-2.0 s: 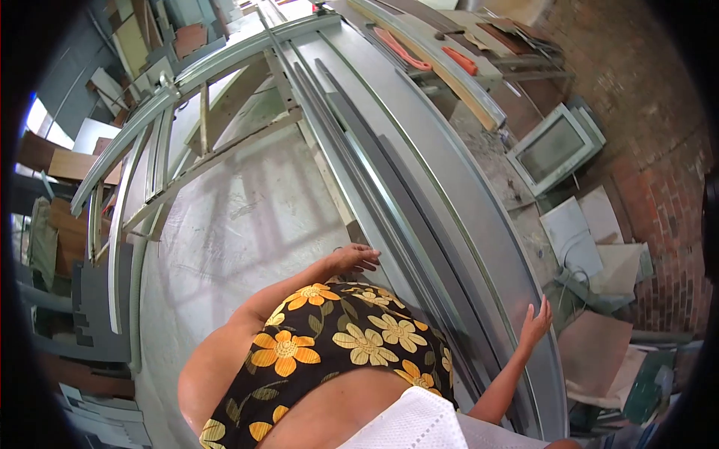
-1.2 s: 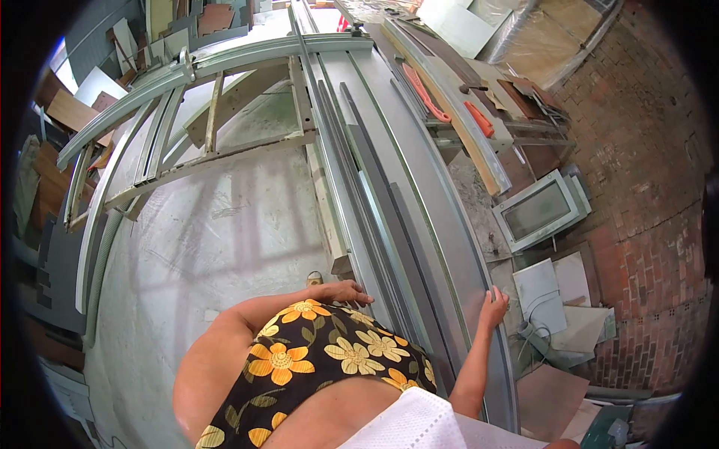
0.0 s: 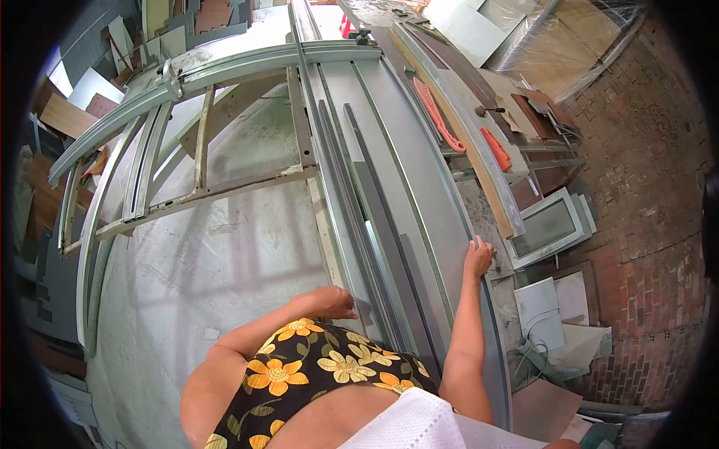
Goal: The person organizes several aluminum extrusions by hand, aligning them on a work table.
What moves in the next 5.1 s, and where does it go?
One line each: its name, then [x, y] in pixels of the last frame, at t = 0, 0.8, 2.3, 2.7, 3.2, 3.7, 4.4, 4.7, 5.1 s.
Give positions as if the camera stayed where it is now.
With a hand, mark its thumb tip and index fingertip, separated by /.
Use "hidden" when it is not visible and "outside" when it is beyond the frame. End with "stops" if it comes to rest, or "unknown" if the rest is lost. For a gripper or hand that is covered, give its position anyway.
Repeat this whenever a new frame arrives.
long thin grey strip: [458, 204] [474, 244] [484, 296] [483, 294] [478, 285] [477, 275] [474, 267] stops
aluminum sliding saw table with fence: [412, 224] [412, 224] [412, 224] [412, 224] [412, 224] [431, 299] [427, 294] [426, 290] [425, 286]
left hand: [357, 317]/[344, 311] [370, 321]/[369, 312] [482, 320]/[494, 311] [481, 317]/[498, 305] [415, 236]/[412, 210] [341, 216]/[319, 209] [327, 214]/[329, 215] [328, 211]/[330, 219] [327, 205]/[328, 215]
right hand: [473, 244]/[479, 237] [467, 234]/[474, 229] [499, 399]/[502, 397] [499, 398]/[502, 396] [500, 394]/[504, 392] [500, 384]/[504, 382] [499, 381]/[502, 379] [499, 379]/[502, 377] [499, 373]/[503, 371]

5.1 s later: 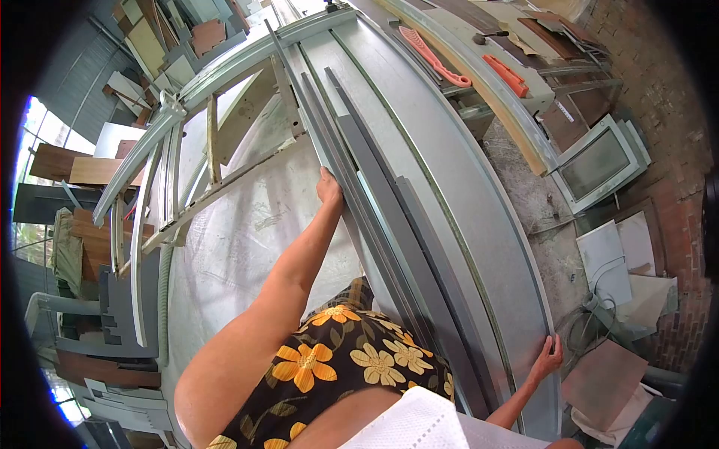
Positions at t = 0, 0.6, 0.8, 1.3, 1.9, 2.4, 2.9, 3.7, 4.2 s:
long thin grey strip: [506, 200] [493, 172] [489, 166] [482, 152] [474, 135] [466, 123] [458, 111] [445, 97] [429, 88]
aluminum sliding saw table with fence: [438, 230] [436, 213] [435, 211] [433, 200] [429, 185] [430, 177] [427, 163] [421, 151] [410, 152]
left hand: [322, 166]/[331, 178] [323, 158]/[332, 172] [323, 155]/[332, 169] [319, 148]/[330, 160] [318, 136]/[328, 149] [319, 130]/[327, 141] [319, 119]/[326, 130] [316, 110]/[324, 121] [313, 107]/[321, 118]
right hand: [551, 338]/[556, 336] [546, 303]/[551, 303] [544, 295]/[550, 295] [538, 273]/[544, 273] [531, 250]/[538, 251] [525, 229]/[534, 231] [510, 194]/[519, 197] [487, 154]/[496, 154] [465, 125]/[473, 124]

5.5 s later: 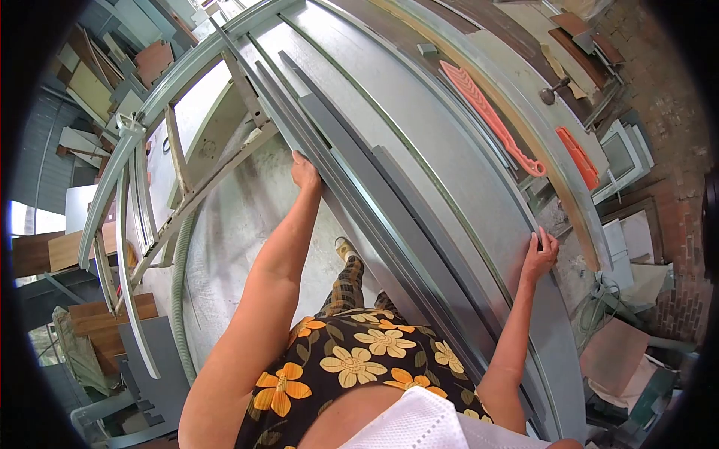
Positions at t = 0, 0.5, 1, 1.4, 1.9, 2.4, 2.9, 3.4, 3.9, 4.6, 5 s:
long thin grey strip: [474, 140] [462, 118] [441, 97] [424, 84] [412, 72] [409, 66] [404, 62] [398, 57] [396, 53] [391, 47] [390, 48]
aluminum sliding saw table with fence: [418, 191] [415, 178] [407, 164] [401, 158] [395, 153] [396, 152] [396, 150] [397, 148] [384, 146] stops
left hand: [295, 150]/[306, 159] [292, 142]/[301, 153] [287, 136]/[297, 146] [285, 131]/[296, 142] [282, 129]/[294, 141] [282, 130]/[294, 137] [282, 131]/[295, 140] [282, 130]/[293, 137] [260, 67]/[252, 66] [350, 19]/[338, 15] [353, 22]/[338, 14]
right hand: [535, 235]/[541, 228] [514, 197]/[520, 189] [489, 159]/[496, 151] [470, 132]/[476, 125] [443, 102]/[450, 96] [435, 95]/[441, 88] stops

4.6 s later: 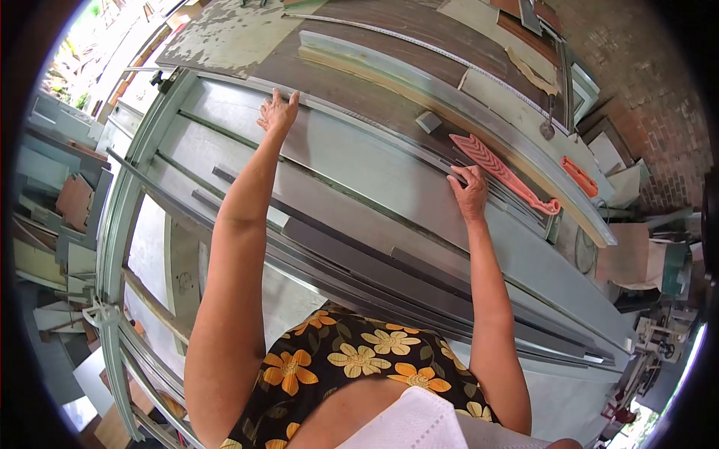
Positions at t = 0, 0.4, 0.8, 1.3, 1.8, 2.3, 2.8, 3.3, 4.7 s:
long thin grey strip: [376, 126] [374, 126] [362, 120] [329, 113] [331, 111] [321, 107] [313, 104] [311, 101] [271, 91]
left hand: [298, 94]/[275, 90] [300, 95]/[273, 88] [288, 91]/[263, 83] [274, 86]/[249, 80] [262, 82]/[240, 77] [247, 77]/[228, 73] [241, 75]/[228, 75] [244, 76]/[223, 75] [239, 90]/[216, 74]
right hand: [451, 178]/[456, 168] [448, 178]/[453, 168] [432, 171]/[438, 159] [447, 186]/[454, 176] [461, 192]/[466, 183] [425, 187]/[442, 168] [409, 184]/[424, 160] [393, 173]/[415, 148] [271, 100]/[275, 96]

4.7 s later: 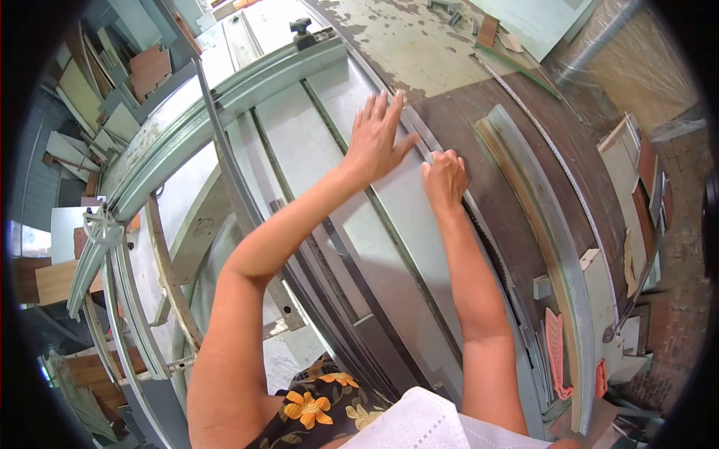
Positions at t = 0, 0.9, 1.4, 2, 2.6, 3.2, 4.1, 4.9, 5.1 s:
long thin grey strip: [436, 155] [504, 120] [605, 235] [462, 385] [463, 419] [468, 424] [513, 404] [526, 401] [526, 401]
aluminum sliding saw table with fence: [433, 348] [433, 348] [433, 348] [433, 348] [433, 348] [433, 348] [433, 348] [486, 406] [479, 405]
left hand: [412, 138]/[396, 94] [309, 301]/[314, 278] [321, 347]/[345, 283] outside/[365, 401] outside outside outside outside/[418, 440] [403, 441]/[403, 441]
right hand: [429, 165]/[436, 163] [516, 173]/[530, 169] [588, 447]/[603, 441] outside outside outside outside outside outside

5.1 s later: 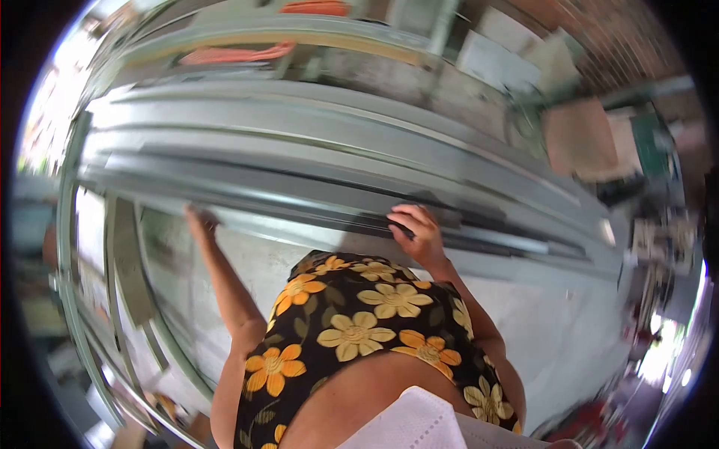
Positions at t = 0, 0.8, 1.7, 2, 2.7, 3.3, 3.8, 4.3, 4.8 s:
aluminum sliding saw table with fence: [354, 168] [415, 175] [361, 169] [351, 172] [369, 181] [398, 187] [429, 202] [455, 210] [475, 210]
left hand: [187, 208]/[202, 215] [191, 201]/[200, 198] [197, 208]/[207, 203] [211, 210]/[227, 214] [250, 224]/[272, 235] [293, 238]/[315, 244] [327, 247]/[346, 254] [367, 256]/[381, 263] [390, 262]/[403, 269]
right hand: [394, 228]/[395, 218] [521, 260]/[531, 265] [539, 273]/[544, 278] [549, 274]/[559, 280] [569, 279]/[575, 284] [584, 289]/[585, 292] [592, 289]/[593, 292] [596, 283]/[599, 288] [606, 291]/[604, 295]

